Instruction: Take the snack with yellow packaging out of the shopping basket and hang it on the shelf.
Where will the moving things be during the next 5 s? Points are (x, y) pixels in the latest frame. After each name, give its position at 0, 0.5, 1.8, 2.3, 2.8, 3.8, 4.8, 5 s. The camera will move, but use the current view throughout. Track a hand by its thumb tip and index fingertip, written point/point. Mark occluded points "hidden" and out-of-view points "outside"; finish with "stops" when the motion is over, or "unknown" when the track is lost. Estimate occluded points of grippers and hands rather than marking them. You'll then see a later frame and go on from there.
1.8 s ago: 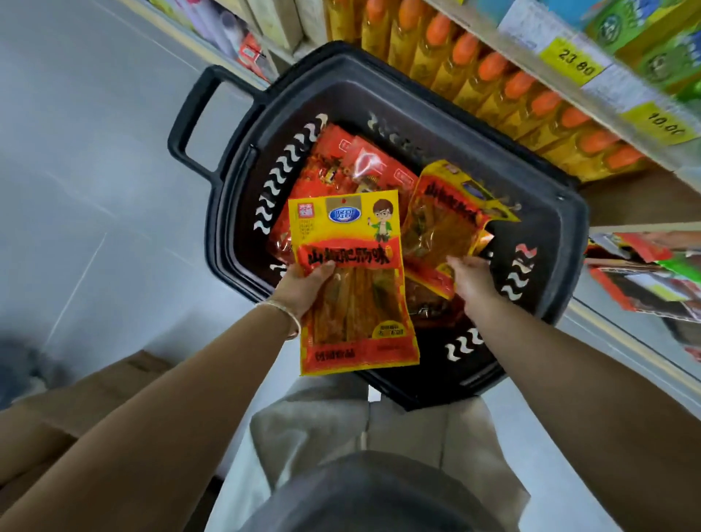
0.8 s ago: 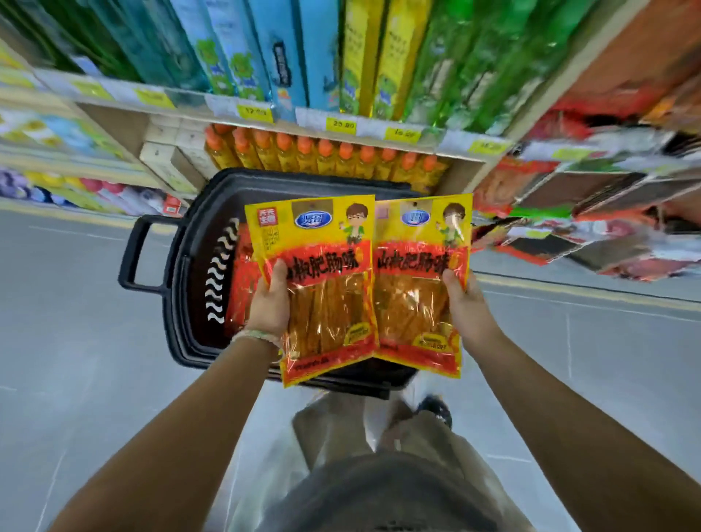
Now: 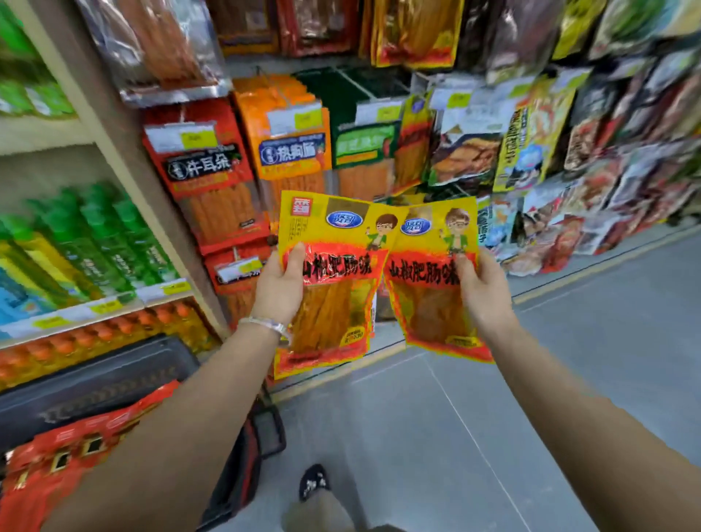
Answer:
yellow snack packet: (329, 283) (364, 129) (422, 19) (440, 9) outside outside hidden hidden
yellow snack packet: (435, 280) (457, 124) outside outside outside outside hidden hidden
left hand: (299, 242)/(294, 243) (334, 84)/(334, 90) outside outside outside outside (387, 360)/(392, 352) (409, 412)/(415, 409)
right hand: (458, 254)/(451, 263) (487, 80)/(472, 93) outside outside outside outside (408, 298)/(400, 292) (420, 335)/(423, 330)

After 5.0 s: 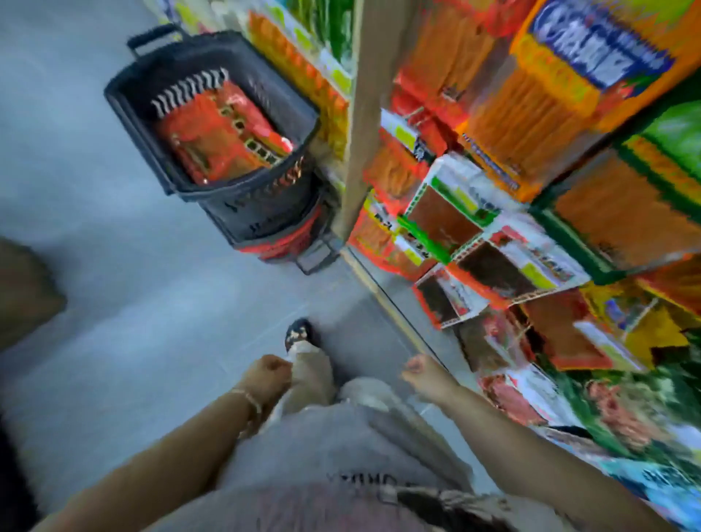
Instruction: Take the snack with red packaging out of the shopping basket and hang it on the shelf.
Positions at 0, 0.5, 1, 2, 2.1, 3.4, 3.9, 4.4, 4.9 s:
red snack packet: hidden (253, 159) (253, 159) (249, 147) (241, 140) (180, 118) (173, 61) outside outside
red snack packet: hidden hidden hidden hidden hidden (263, 171) (238, 109) (193, 30) hidden
left hand: (293, 373)/(296, 379) (192, 315)/(196, 314) (130, 195)/(143, 199) (175, 116)/(182, 119) (174, 112)/(181, 114) (176, 109)/(170, 115) (164, 25)/(185, 77) outside outside
right hand: (401, 376)/(405, 378) (329, 286)/(323, 285) (227, 155)/(226, 156) (268, 160)/(268, 164) (263, 146)/(264, 152) (255, 178)/(274, 199) (265, 121)/(271, 145) (331, 116)/(338, 121) unknown

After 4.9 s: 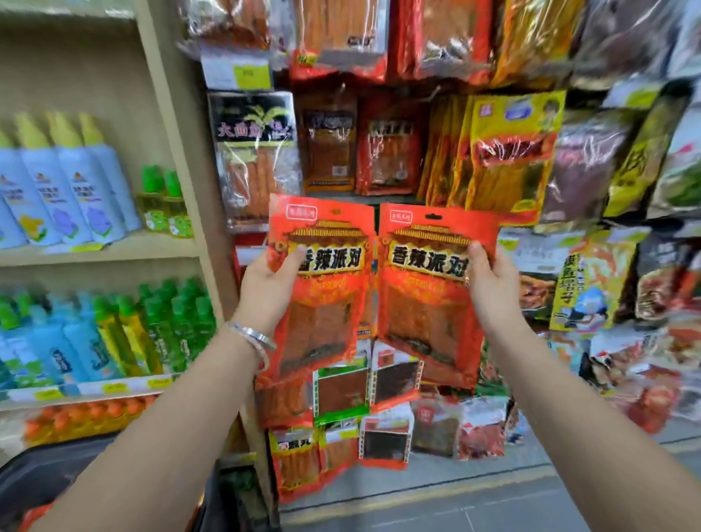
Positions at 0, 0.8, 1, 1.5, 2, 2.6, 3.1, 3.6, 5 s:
red snack packet: (318, 287) (375, 176) (384, 170) (404, 171) (449, 176) (436, 158) (427, 149) (407, 152) hidden
red snack packet: (433, 291) (445, 134) (447, 136) (470, 96) (470, 96) hidden hidden hidden hidden
left hand: (301, 245)/(306, 253) (361, 128)/(366, 131) (369, 124)/(375, 126) (383, 129)/(393, 130) (402, 118)/(393, 97) (427, 104)/(430, 62) (400, 178)/(406, 155) (386, 196)/(392, 160) outside
right hand: (474, 242)/(464, 242) (476, 104)/(467, 106) (469, 109)/(460, 114) (465, 129)/(470, 119) (472, 118)/(484, 134) (467, 95)/(470, 105) (437, 180)/(446, 144) (415, 178)/(421, 151) outside

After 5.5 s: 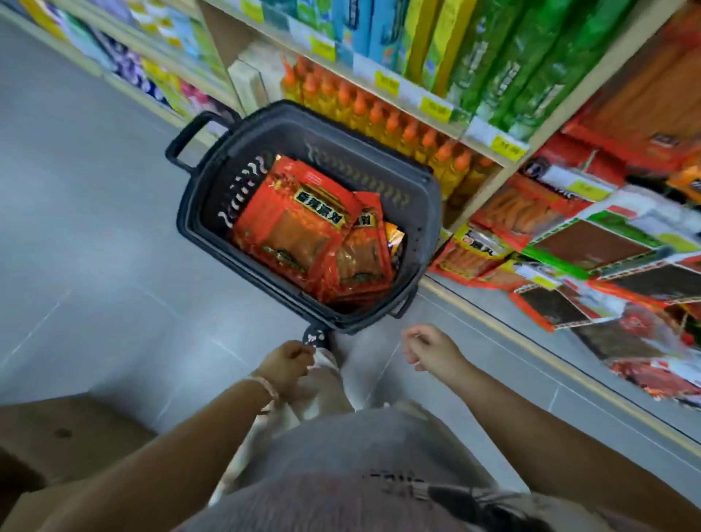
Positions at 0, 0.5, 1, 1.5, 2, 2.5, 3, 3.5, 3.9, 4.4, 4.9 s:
red snack packet: (298, 223) (298, 223) (309, 221) (307, 220) (293, 231) (294, 215) (433, 176) outside hidden hidden hidden
red snack packet: (361, 250) (361, 250) (361, 250) (361, 250) (360, 246) (358, 234) (500, 223) outside hidden hidden hidden
left hand: (304, 358)/(314, 356) (263, 256)/(273, 255) (261, 233)/(265, 230) (291, 199)/(285, 222) (278, 230)/(276, 228) (282, 194)/(277, 209) (408, 169)/(411, 184) outside unknown
right hand: (411, 340)/(402, 341) (334, 243)/(342, 249) (328, 226)/(344, 237) (332, 220)/(331, 227) (362, 244)/(380, 255) (367, 232)/(373, 223) (528, 231)/(514, 232) outside unknown

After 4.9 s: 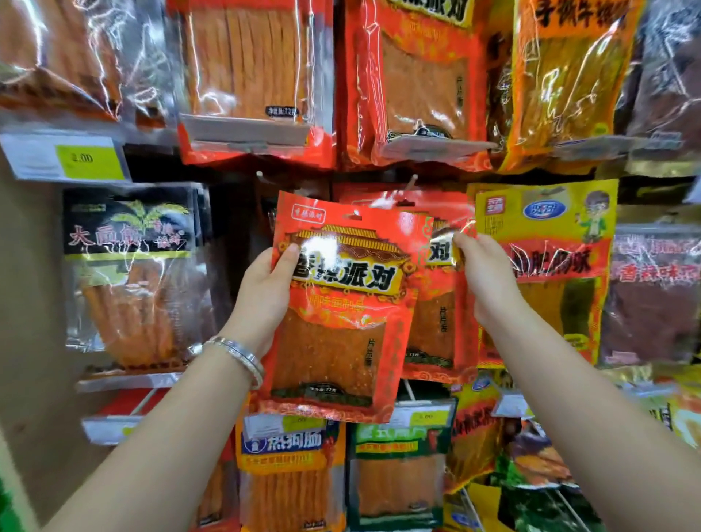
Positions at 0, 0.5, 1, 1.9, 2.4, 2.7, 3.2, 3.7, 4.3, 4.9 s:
red snack packet: (340, 307) (344, 306) (344, 309) (400, 317) (413, 277) (415, 285) (399, 267) (382, 247) (382, 270) (382, 270)
red snack packet: (438, 283) (449, 271) (443, 272) (397, 195) hidden hidden hidden hidden hidden hidden
left hand: (292, 242)/(309, 246) (296, 240)/(312, 244) (295, 242)/(312, 244) (334, 247)/(321, 221) (389, 209)/(378, 136) (385, 213)/(375, 140) (357, 332)/(368, 285) (352, 319)/(356, 274) (328, 424)/(343, 412) unknown
right hand: (453, 229)/(453, 229) (474, 205)/(461, 213) (472, 208)/(463, 204) (451, 236)/(449, 255) (463, 191)/(462, 202) (458, 203)/(453, 209) (412, 333)/(419, 283) (396, 303)/(396, 258) (416, 422)/(410, 409) unknown

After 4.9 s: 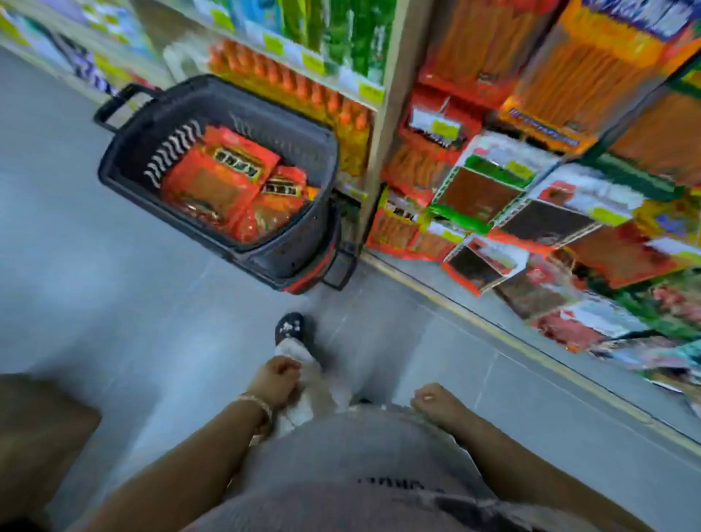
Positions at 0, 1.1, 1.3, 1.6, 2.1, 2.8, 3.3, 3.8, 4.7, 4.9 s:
red snack packet: (219, 179) (219, 179) (225, 175) (250, 161) (194, 161) (154, 171) (180, 111) (336, 74) outside outside
red snack packet: hidden hidden hidden (181, 138) (205, 149) (233, 163) (240, 118) (437, 131) hidden hidden
left hand: (295, 374)/(303, 375) (175, 193)/(182, 189) (171, 193)/(180, 190) (174, 179)/(182, 177) (165, 135)/(174, 163) (131, 159)/(134, 162) (161, 86)/(169, 104) (301, 3)/(305, 46) unknown
right hand: (413, 403)/(419, 419) (245, 191)/(253, 203) (243, 187)/(248, 190) (271, 167)/(270, 169) (222, 160)/(216, 160) (240, 177)/(252, 183) (269, 121)/(264, 139) (523, 113)/(493, 139) unknown

